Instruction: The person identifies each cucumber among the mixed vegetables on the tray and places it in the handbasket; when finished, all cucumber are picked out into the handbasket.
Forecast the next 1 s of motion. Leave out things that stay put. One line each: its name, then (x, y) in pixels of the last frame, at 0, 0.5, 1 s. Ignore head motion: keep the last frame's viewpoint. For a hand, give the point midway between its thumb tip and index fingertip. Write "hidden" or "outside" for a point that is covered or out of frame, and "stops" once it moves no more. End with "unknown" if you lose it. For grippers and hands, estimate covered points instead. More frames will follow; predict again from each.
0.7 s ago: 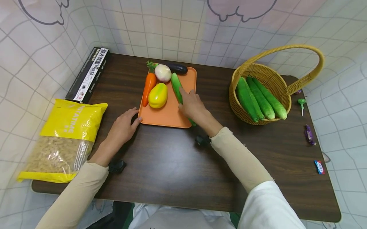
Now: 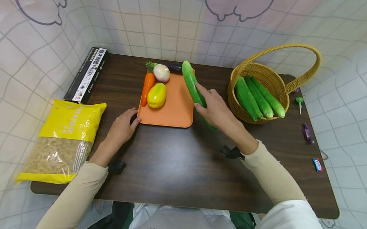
green cucumber: (197, 95) (262, 97) (290, 106)
right hand: (194, 95) (258, 100) (282, 103)

